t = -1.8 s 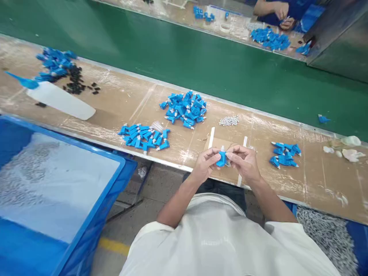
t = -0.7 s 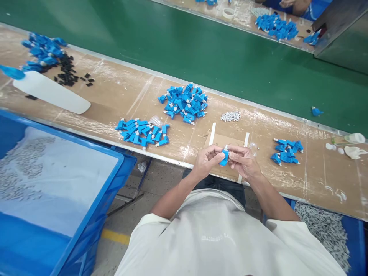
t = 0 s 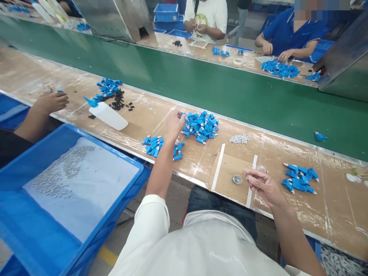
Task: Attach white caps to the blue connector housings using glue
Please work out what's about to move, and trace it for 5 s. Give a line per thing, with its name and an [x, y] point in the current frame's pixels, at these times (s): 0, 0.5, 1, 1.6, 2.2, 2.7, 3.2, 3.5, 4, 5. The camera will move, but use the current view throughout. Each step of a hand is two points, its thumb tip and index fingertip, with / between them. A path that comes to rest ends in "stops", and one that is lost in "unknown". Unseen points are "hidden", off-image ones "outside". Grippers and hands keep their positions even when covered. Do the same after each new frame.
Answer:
blue connector housing: [320, 137] [320, 137] [312, 133] [293, 129] [244, 172] [219, 166] [217, 166] [217, 165] [218, 167] [235, 176]
thin glue applicator stick: hidden hidden hidden hidden [259, 174] [239, 177] [238, 179] [239, 179] [238, 179] [244, 179]
left hand: [186, 117]/[186, 118] [192, 114]/[189, 115] [187, 126]/[185, 128] [228, 163]/[227, 160] [236, 167]/[237, 162] [216, 163]/[217, 162] [216, 163]/[216, 162] [215, 163]/[216, 162] [215, 164]/[217, 163] [233, 177]/[234, 180]
right hand: [248, 178]/[242, 173] [268, 172]/[262, 168] [299, 135]/[304, 137] [287, 133]/[284, 133] [255, 176]/[255, 167] [235, 177]/[235, 173] [239, 177]/[235, 177] [241, 177]/[238, 178] [238, 178]/[236, 179] [253, 179]/[251, 179]

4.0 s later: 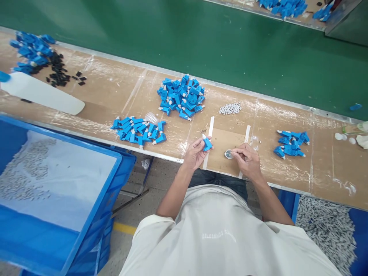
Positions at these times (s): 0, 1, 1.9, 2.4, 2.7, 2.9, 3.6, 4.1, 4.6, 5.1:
blue connector housing: [207, 144] [227, 154] [224, 156] [223, 156] [220, 154] [218, 154] [210, 151] [218, 139] [220, 135] [214, 140]
blue connector housing: [355, 107] [355, 107] [355, 107] [355, 107] [355, 107] [355, 107] [355, 107] [316, 91] [278, 110] [279, 112]
thin glue applicator stick: [232, 153] [238, 153] [235, 153] [236, 154] [237, 151] [234, 150] [251, 141] hidden hidden hidden
left hand: [206, 140]/[208, 138] [226, 152]/[228, 154] [226, 154]/[229, 154] [224, 153]/[227, 154] [221, 153]/[224, 154] [219, 152]/[222, 152] [208, 150]/[209, 148] [205, 151]/[207, 149] [206, 148]/[208, 148] [208, 148]/[208, 146]
right hand: [231, 151]/[229, 153] [248, 152]/[246, 152] [241, 154]/[236, 154] [241, 154]/[238, 153] [244, 150]/[241, 150] [238, 150]/[234, 152] [251, 142]/[247, 142] [311, 80]/[312, 88] [269, 114]/[270, 109] [245, 104]/[240, 107]

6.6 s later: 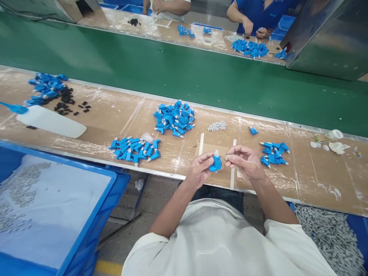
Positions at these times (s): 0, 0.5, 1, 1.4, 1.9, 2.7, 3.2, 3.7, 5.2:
small white cap: [226, 157] [227, 157] [230, 155] [231, 158] [218, 163] hidden hidden hidden hidden
left hand: [214, 158]/[218, 157] [213, 161]/[217, 160] [214, 155]/[218, 154] [211, 155]/[216, 155] [211, 161]/[214, 158] [212, 160]/[214, 155] [214, 160]/[217, 158] [216, 160]/[218, 159] [222, 170]/[226, 167]
right hand: [228, 157]/[227, 154] [230, 150]/[226, 150] [232, 147]/[232, 149] [231, 150]/[232, 147] [218, 163]/[218, 164] [216, 158]/[218, 162] [219, 160]/[215, 155] [219, 159]/[216, 153] unknown

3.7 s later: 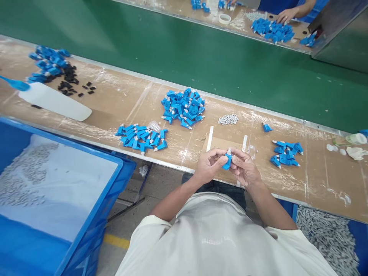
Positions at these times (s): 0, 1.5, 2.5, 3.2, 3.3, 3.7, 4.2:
blue connector housing: [267, 127] hidden [212, 152] [207, 151] [207, 151] [206, 151] [213, 157]
left hand: [229, 158]/[229, 156] [235, 170]/[238, 166] [213, 150]/[213, 144] [208, 149]/[208, 146] [208, 149]/[208, 146] [206, 149]/[208, 144] [213, 156]/[214, 150]

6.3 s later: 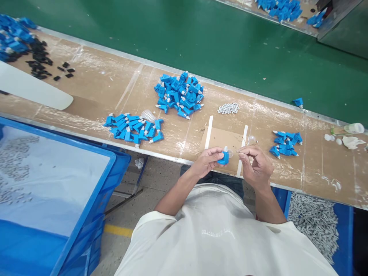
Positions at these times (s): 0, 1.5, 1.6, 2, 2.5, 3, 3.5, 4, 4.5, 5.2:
blue connector housing: [224, 157] [207, 149] [207, 148] [208, 148] [208, 148] [207, 147] [215, 150] [222, 154] stops
blue connector housing: [298, 102] [288, 91] [277, 98] [272, 105] [265, 114] stops
small white cap: hidden hidden hidden hidden hidden hidden [230, 142] [230, 152] [226, 152] hidden
left hand: [225, 154]/[226, 155] [208, 146]/[206, 144] [207, 145]/[206, 143] [208, 145]/[207, 143] [207, 145]/[207, 143] [208, 145]/[206, 142] [214, 147]/[213, 144] [222, 152]/[221, 149] [222, 154]/[221, 149] [222, 154]/[222, 152]
right hand: [241, 154]/[239, 156] [284, 92]/[283, 98] [275, 100]/[275, 104] [250, 114]/[248, 110] unknown

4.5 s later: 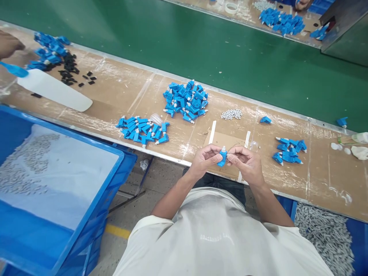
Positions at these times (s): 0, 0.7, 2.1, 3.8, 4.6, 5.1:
blue connector housing: [266, 120] [266, 120] [266, 120] [228, 133] [215, 139] [210, 141]
blue connector housing: [342, 122] [342, 122] [342, 122] [281, 129] stops
thin glue applicator stick: hidden hidden hidden hidden [246, 146] [233, 156]
left hand: [222, 157]/[222, 152] [223, 156]/[223, 155] [192, 81]/[192, 83] [239, 126]/[238, 125] [219, 133]/[219, 132] [211, 136]/[213, 134]
right hand: [227, 156]/[227, 156] [226, 157]/[225, 152] [283, 138]/[280, 136] [277, 133]/[278, 125] [246, 148]/[245, 148] [232, 155]/[229, 157]

